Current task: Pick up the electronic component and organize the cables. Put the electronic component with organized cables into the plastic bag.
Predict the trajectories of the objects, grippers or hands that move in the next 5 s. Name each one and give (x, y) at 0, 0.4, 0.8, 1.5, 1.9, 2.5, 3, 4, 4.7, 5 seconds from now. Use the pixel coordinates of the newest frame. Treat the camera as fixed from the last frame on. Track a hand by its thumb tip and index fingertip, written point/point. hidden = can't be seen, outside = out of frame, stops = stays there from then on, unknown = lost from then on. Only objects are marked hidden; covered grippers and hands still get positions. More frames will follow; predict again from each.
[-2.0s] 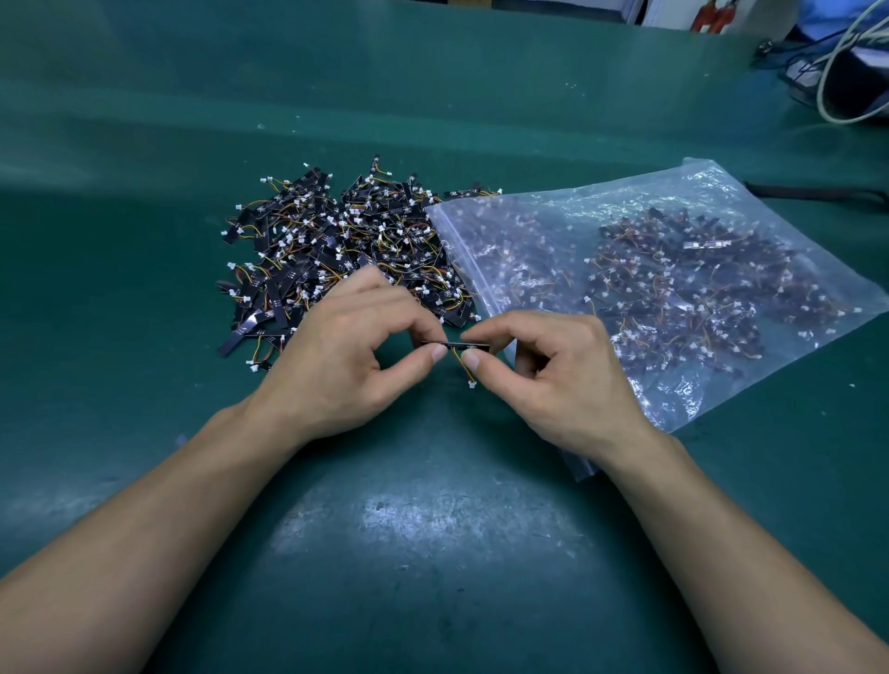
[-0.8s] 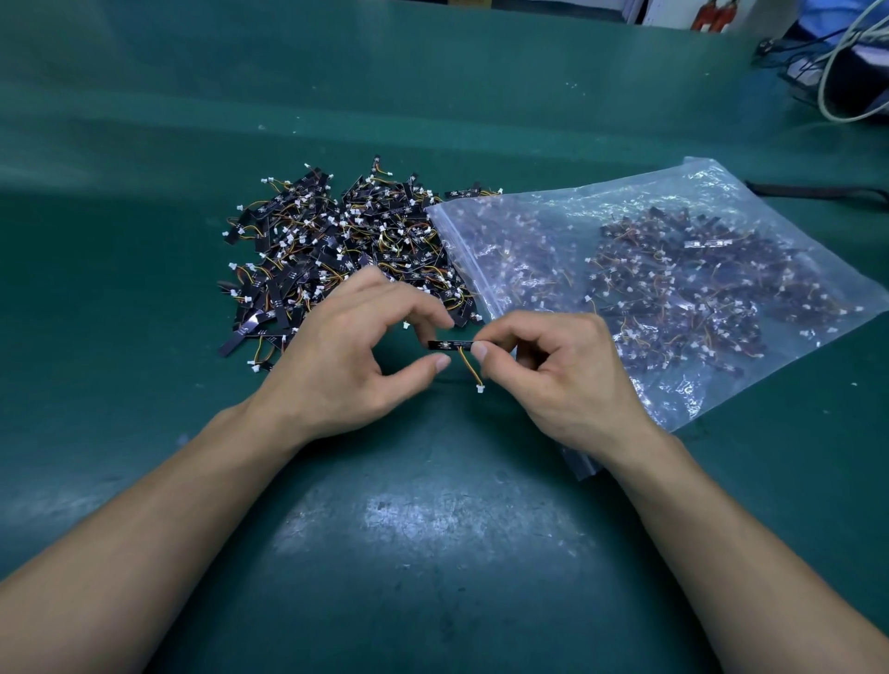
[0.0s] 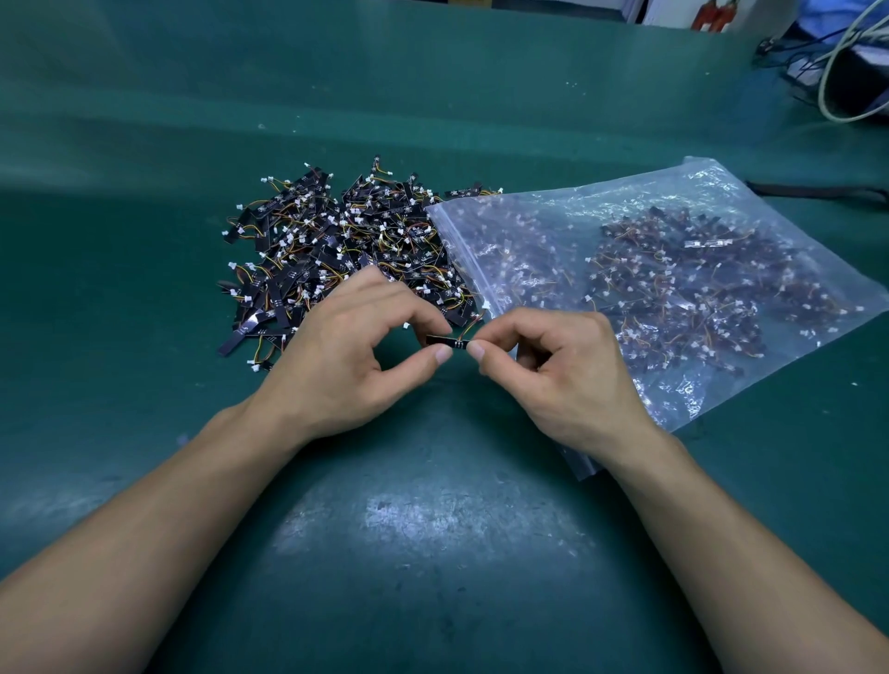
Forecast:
clear plastic zip bag: (654, 283) (654, 283) (654, 283) (654, 283) (654, 283) (654, 283) (668, 286) (681, 287) (649, 280) (649, 280)
left hand: (445, 344)/(439, 335) (440, 341)/(432, 344) (447, 346)/(436, 338) (445, 342)/(439, 339) (442, 342)/(433, 348) (437, 335)/(428, 346) (438, 329)/(420, 343) (537, 318)/(503, 337) (398, 314)/(403, 290) (405, 302)/(404, 294)
right hand: (474, 342)/(476, 350) (475, 344)/(474, 351) (474, 342)/(476, 355) (472, 349)/(474, 358) (467, 355)/(469, 360) (500, 343)/(482, 336) (543, 326)/(528, 312) (556, 307)/(540, 287) (508, 337)/(504, 345) (507, 337)/(502, 344)

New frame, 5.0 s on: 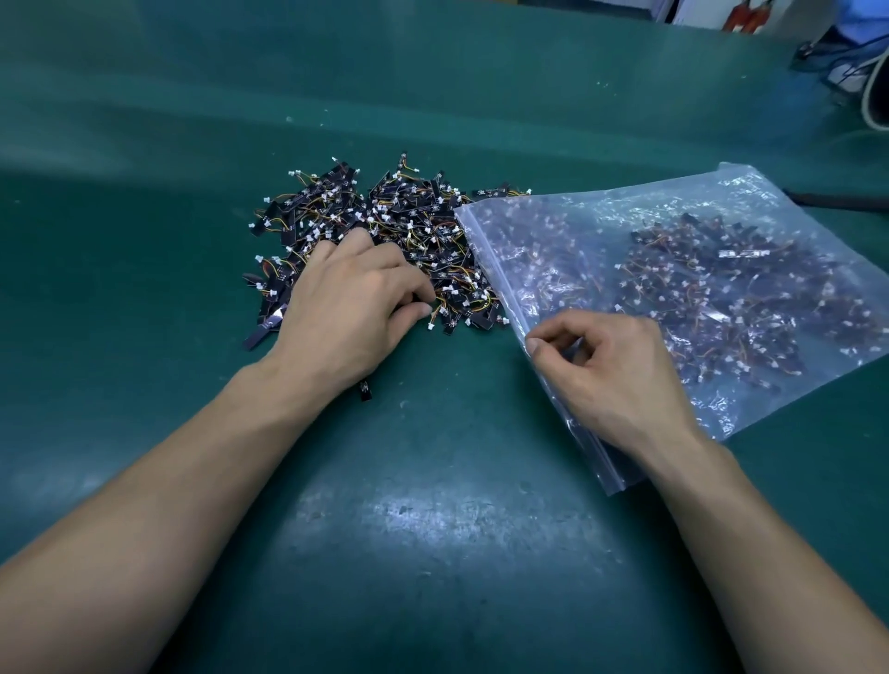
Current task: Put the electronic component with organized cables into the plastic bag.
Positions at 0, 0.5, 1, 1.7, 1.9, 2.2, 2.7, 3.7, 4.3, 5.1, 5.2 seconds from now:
small black wired component: (429, 302) (442, 275) (492, 292) (505, 332) (498, 343) stops
left hand: (431, 303)/(430, 294) (426, 257)/(426, 259) (473, 322)/(473, 325) (483, 345)/(497, 320) (480, 345)/(496, 319) (488, 345)/(487, 345) (483, 340)/(478, 350) stops
right hand: (534, 343)/(529, 350) (529, 339)/(523, 345) (527, 334)/(520, 309) (507, 335)/(510, 324) (510, 334)/(506, 345) (511, 333)/(510, 348) (503, 346)/(501, 360) (502, 348)/(502, 367) (505, 342)/(505, 364) (504, 350)/(504, 376) (504, 348)/(502, 372)

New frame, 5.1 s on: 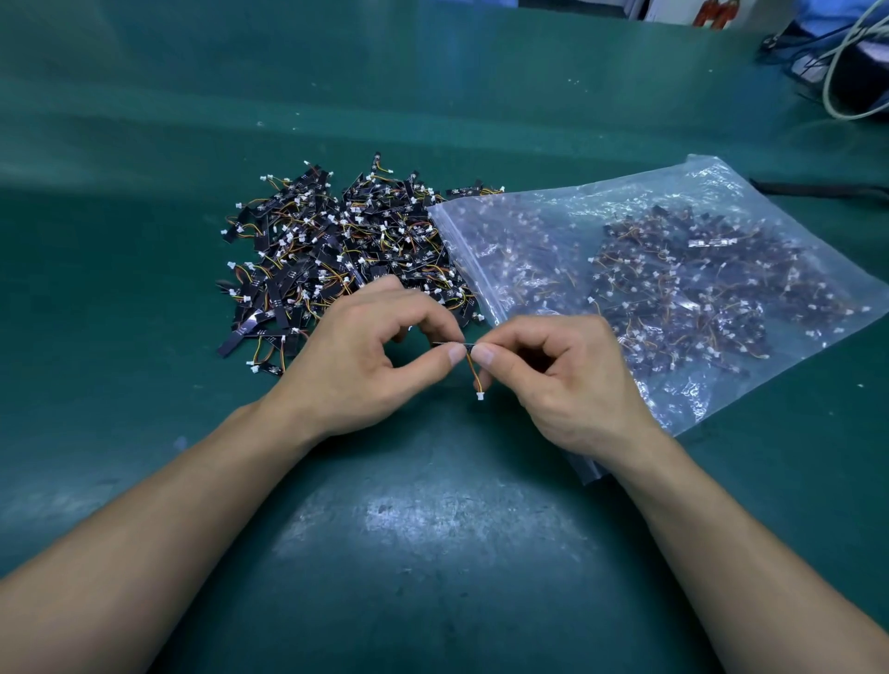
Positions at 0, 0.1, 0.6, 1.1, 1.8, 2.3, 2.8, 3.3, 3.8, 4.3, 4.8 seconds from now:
right hand: (476, 346)/(477, 371) (476, 344)/(475, 368) (474, 349)/(472, 367) (475, 342)/(477, 365) (481, 337)/(477, 360) (479, 340)/(475, 357) stops

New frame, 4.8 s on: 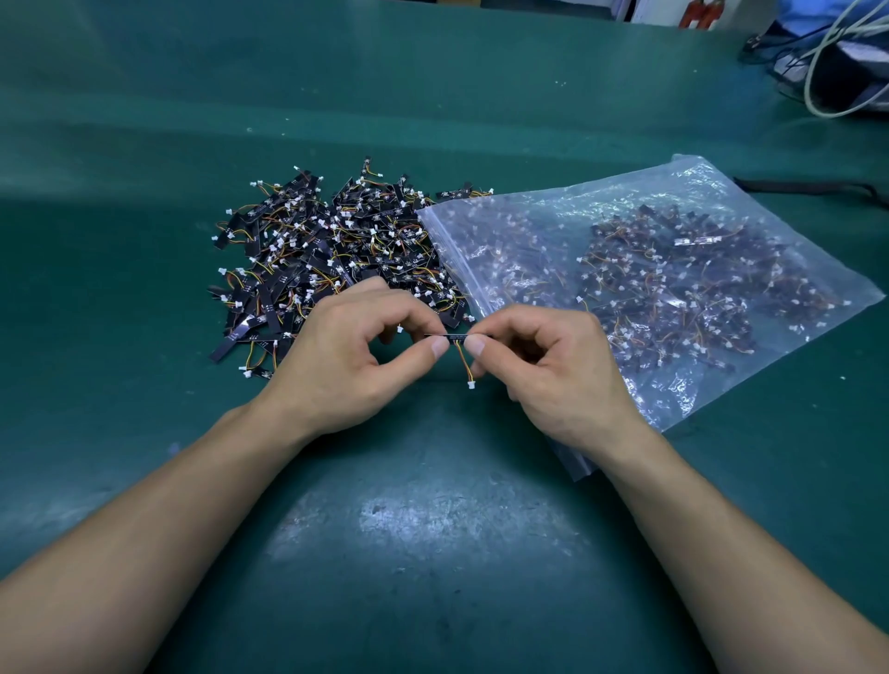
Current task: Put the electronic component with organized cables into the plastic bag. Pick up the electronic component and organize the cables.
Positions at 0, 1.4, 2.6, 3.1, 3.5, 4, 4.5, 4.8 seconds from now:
clear plastic zip bag: (646, 281) (671, 285) (638, 283) stops
small black wired component: (457, 338) (480, 306) hidden hidden hidden hidden hidden hidden
small black wired component: hidden hidden (379, 289) (357, 259) (418, 280) (459, 321) (459, 339) (454, 342)
left hand: (442, 335)/(438, 340) (464, 299)/(454, 322) (387, 295)/(381, 274) (351, 252)/(351, 251) (398, 293)/(401, 286) (434, 329)/(431, 305) (435, 333)/(432, 339) (438, 341)/(438, 336)
right hand: (470, 339)/(466, 352) (549, 301)/(527, 288) (503, 333)/(499, 330) (506, 322)/(503, 312) (478, 332)/(477, 324) (474, 338)/(474, 354) (468, 348)/(465, 349) (468, 346)/(462, 354)

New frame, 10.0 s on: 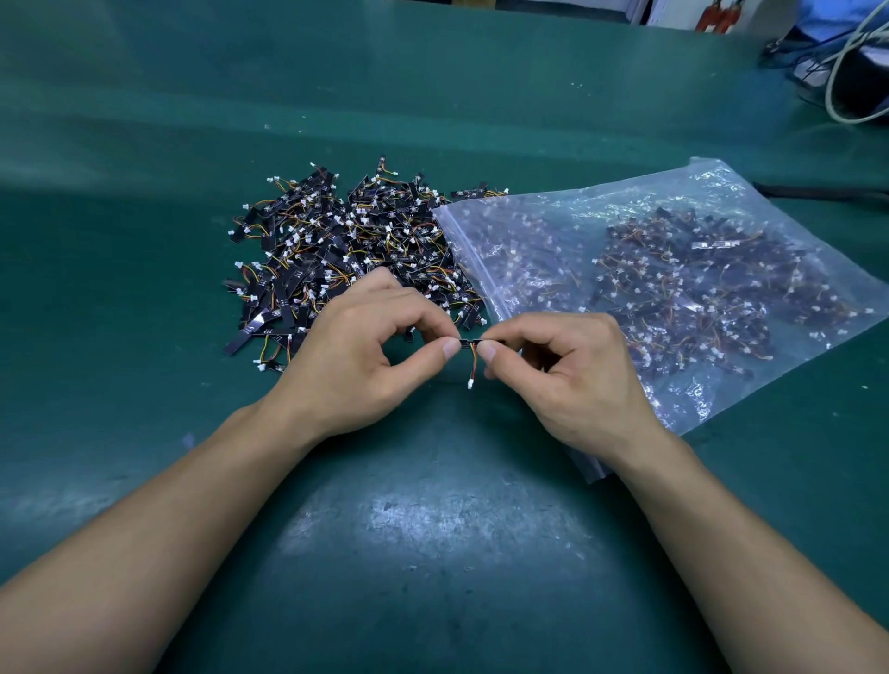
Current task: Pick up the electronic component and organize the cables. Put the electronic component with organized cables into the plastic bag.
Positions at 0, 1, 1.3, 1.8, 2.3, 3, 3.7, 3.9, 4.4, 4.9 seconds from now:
clear plastic zip bag: (658, 283) (658, 283) (658, 283) (669, 287) (691, 286) (690, 285) (652, 285) stops
small black wired component: (471, 342) (471, 336) (470, 339) (469, 326) (533, 290) hidden hidden hidden hidden hidden
small black wired component: hidden hidden hidden hidden hidden hidden (409, 306) (399, 258) (484, 323) (475, 337)
left hand: (452, 338)/(449, 342) (448, 335)/(442, 345) (448, 339)/(447, 343) (444, 328)/(433, 339) (515, 290)/(507, 301) (562, 329)/(535, 337) (409, 303)/(405, 303) (385, 251)/(384, 257) (444, 322)/(460, 320) (460, 340)/(460, 331)
right hand: (486, 343)/(479, 353) (484, 344)/(478, 345) (485, 337)/(482, 349) (521, 342)/(522, 301) (584, 282)/(571, 264) (576, 285)/(565, 265) (519, 324)/(518, 321) (513, 325)/(508, 317) (495, 319)/(493, 300) (488, 328)/(486, 338)

